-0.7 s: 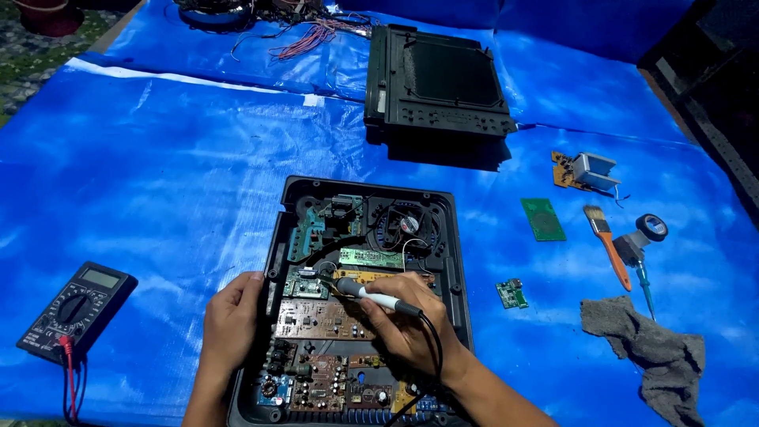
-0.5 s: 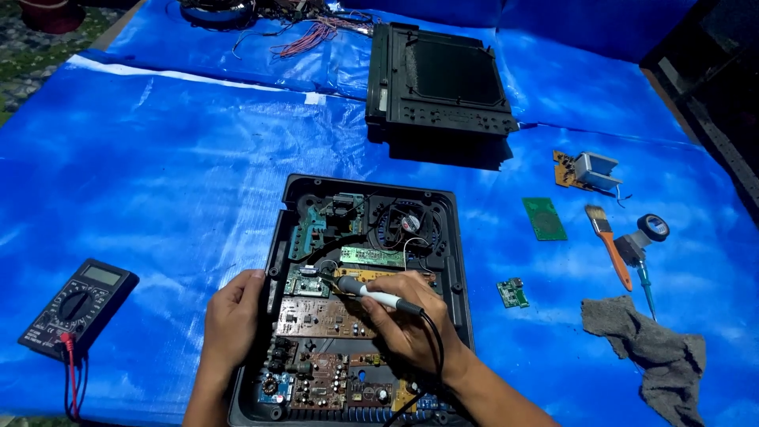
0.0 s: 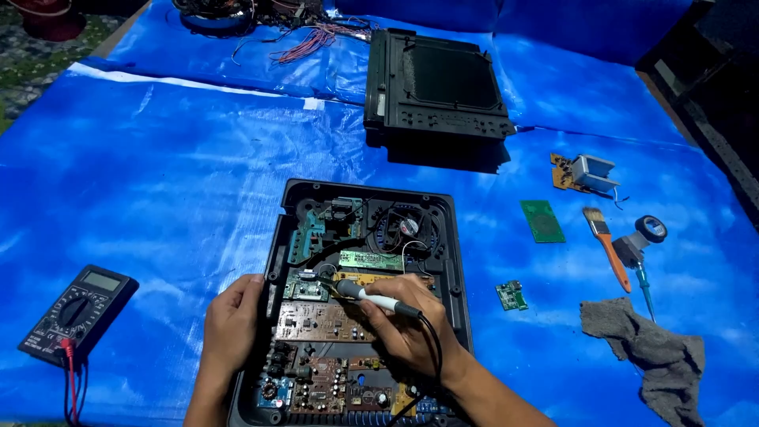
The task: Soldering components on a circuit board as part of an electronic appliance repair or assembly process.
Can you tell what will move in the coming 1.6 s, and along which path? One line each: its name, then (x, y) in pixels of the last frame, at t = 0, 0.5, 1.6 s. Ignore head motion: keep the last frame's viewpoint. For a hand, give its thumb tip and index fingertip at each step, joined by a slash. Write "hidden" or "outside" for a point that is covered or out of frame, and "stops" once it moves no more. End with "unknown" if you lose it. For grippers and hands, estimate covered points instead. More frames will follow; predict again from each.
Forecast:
white and gray soldering iron: (374, 299) (374, 299) (367, 322)
right hand: (365, 306)/(368, 295) (366, 306)/(369, 297) (361, 333)/(364, 316)

